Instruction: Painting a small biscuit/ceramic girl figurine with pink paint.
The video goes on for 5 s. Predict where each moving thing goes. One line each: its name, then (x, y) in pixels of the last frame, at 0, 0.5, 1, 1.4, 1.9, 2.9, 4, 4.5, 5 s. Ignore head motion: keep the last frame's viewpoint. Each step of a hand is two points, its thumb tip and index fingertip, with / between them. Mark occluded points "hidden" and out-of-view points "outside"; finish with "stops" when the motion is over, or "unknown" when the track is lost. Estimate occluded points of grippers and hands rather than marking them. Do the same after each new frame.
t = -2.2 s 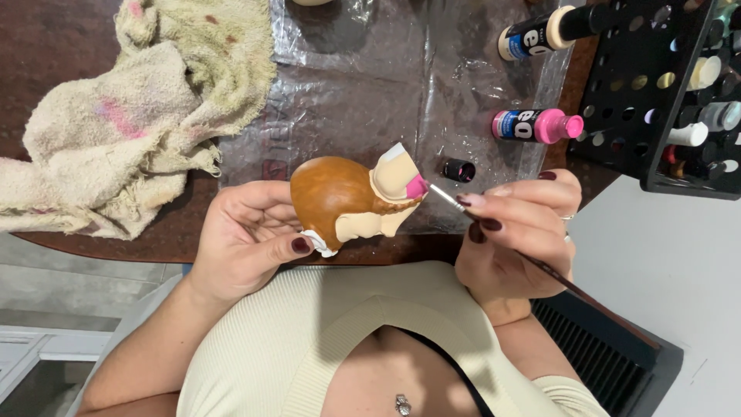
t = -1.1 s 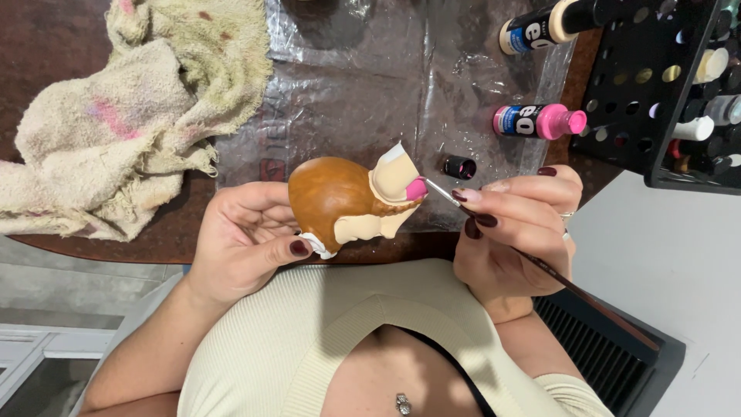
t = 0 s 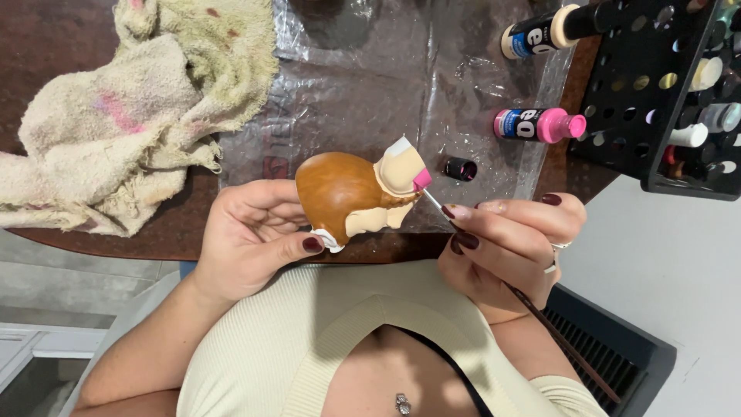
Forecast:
ceramic girl figurine: (357, 198) (357, 198) (356, 198) (357, 198) (356, 179) (355, 162) stops
thin brown paintbrush: (524, 301) (524, 300) (522, 302) (530, 302) (585, 208) (518, 271) (495, 251) stops
left hand: (312, 242)/(320, 188) (312, 243)/(321, 188) (312, 243)/(319, 189) (310, 244)/(317, 188) (316, 229)/(321, 179) (330, 208)/(332, 162) stops
right hand: (460, 221)/(467, 247) (459, 219)/(465, 245) (453, 224)/(463, 249) (474, 219)/(474, 254) (517, 175)/(517, 176) (464, 205)/(475, 200) (448, 193)/(451, 187) stops

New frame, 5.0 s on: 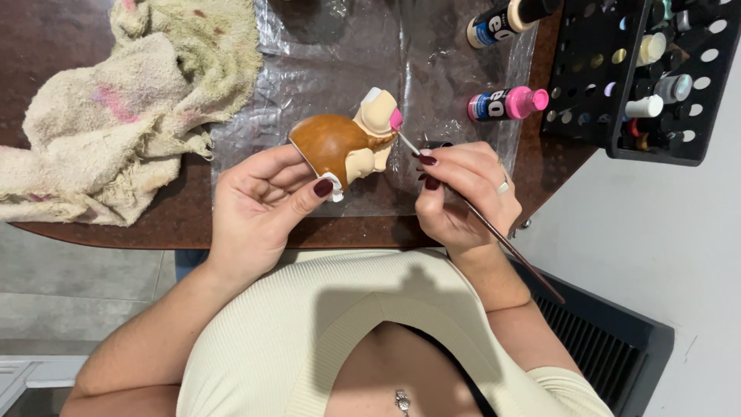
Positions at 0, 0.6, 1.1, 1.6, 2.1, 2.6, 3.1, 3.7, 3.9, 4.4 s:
ceramic girl figurine: (344, 144) (346, 147) (350, 150) (350, 150) (349, 153) (347, 155) (345, 154) (339, 161) (329, 153) (369, 172)
thin brown paintbrush: (479, 215) (526, 170) (517, 149) (527, 146) (522, 151) (532, 149) (526, 155) (563, 173) (511, 112) (500, 166)
left hand: (323, 187)/(326, 147) (319, 187)/(323, 147) (320, 188)/(325, 148) (319, 190)/(324, 149) (319, 192)/(324, 151) (316, 194)/(320, 152) (313, 193)/(317, 153) (284, 186)/(299, 150) (267, 164)/(298, 137) (291, 162)/(316, 147)
right hand: (431, 169)/(433, 160) (473, 157)/(474, 145) (471, 146)/(469, 134) (476, 142)/(473, 131) (470, 143)/(467, 131) (480, 140)/(476, 130) (475, 148)/(471, 139) (530, 146)/(532, 131) (496, 161)/(509, 128) (413, 215)/(470, 136)

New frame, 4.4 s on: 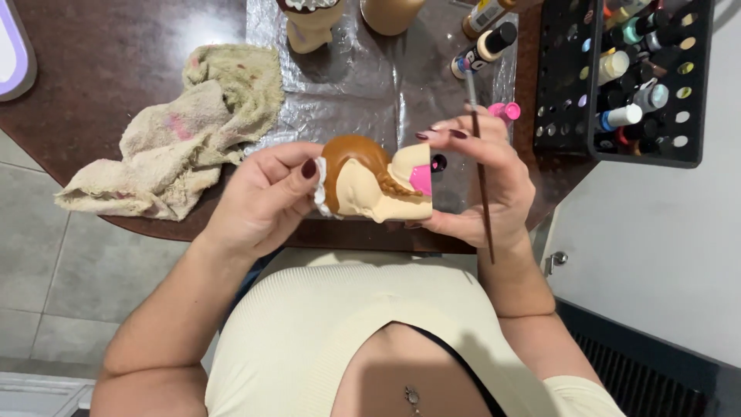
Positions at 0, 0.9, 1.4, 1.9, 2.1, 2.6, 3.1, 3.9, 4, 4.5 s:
ceramic girl figurine: (370, 178) (375, 153) (376, 136) (381, 140) (375, 140) (365, 129) stops
thin brown paintbrush: (480, 166) (501, 190) (527, 187) (525, 181) (568, 183) (552, 163) (506, 175) (490, 188) stops
left hand: (306, 172)/(329, 162) (384, 202)/(359, 123) (372, 168)/(380, 107) (375, 173)/(373, 115) (373, 176)/(371, 114) (375, 165)/(355, 111) (376, 166)/(353, 114) stops
right hand: (411, 215)/(449, 140) (416, 213)/(511, 150) (489, 172)/(481, 171) (478, 169)/(471, 172) (508, 173)/(499, 175) (480, 155)/(496, 144) (448, 169)/(451, 162) (424, 178)/(425, 167) stops

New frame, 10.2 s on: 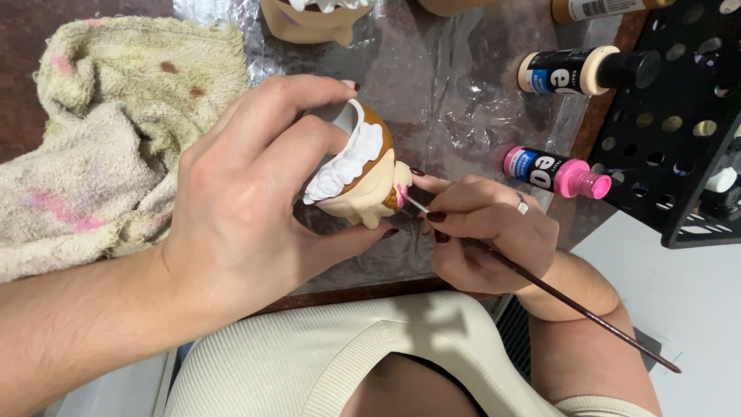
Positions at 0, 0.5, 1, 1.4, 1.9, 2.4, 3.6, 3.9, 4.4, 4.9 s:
thin brown paintbrush: (540, 283) (537, 278) (542, 283) (539, 281) (540, 282) (542, 282) (582, 272) (578, 273) (608, 292) (551, 259)
left hand: (367, 223)/(335, 151) (366, 225)/(337, 151) (365, 225)/(336, 150) (367, 223)/(335, 151) (367, 224)/(335, 152) (366, 225)/(338, 153) (380, 211)/(346, 152) (379, 212)/(347, 151) (371, 228)/(341, 156) (363, 221)/(335, 143)
right hand: (437, 223)/(442, 221) (437, 223)/(444, 220) (441, 225)/(446, 223) (439, 225)/(445, 221) (439, 225)/(445, 222) (439, 222)/(446, 221) (491, 217)/(500, 215) (490, 217)/(498, 217) (513, 232)/(541, 231) (450, 220)/(455, 221)

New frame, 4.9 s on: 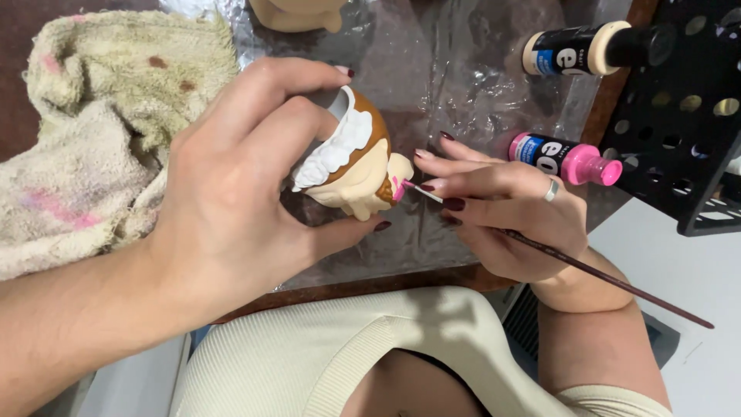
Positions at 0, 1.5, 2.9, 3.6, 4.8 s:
right hand: (453, 214)/(457, 215) (445, 219)/(444, 215) (442, 220)/(441, 216) stops

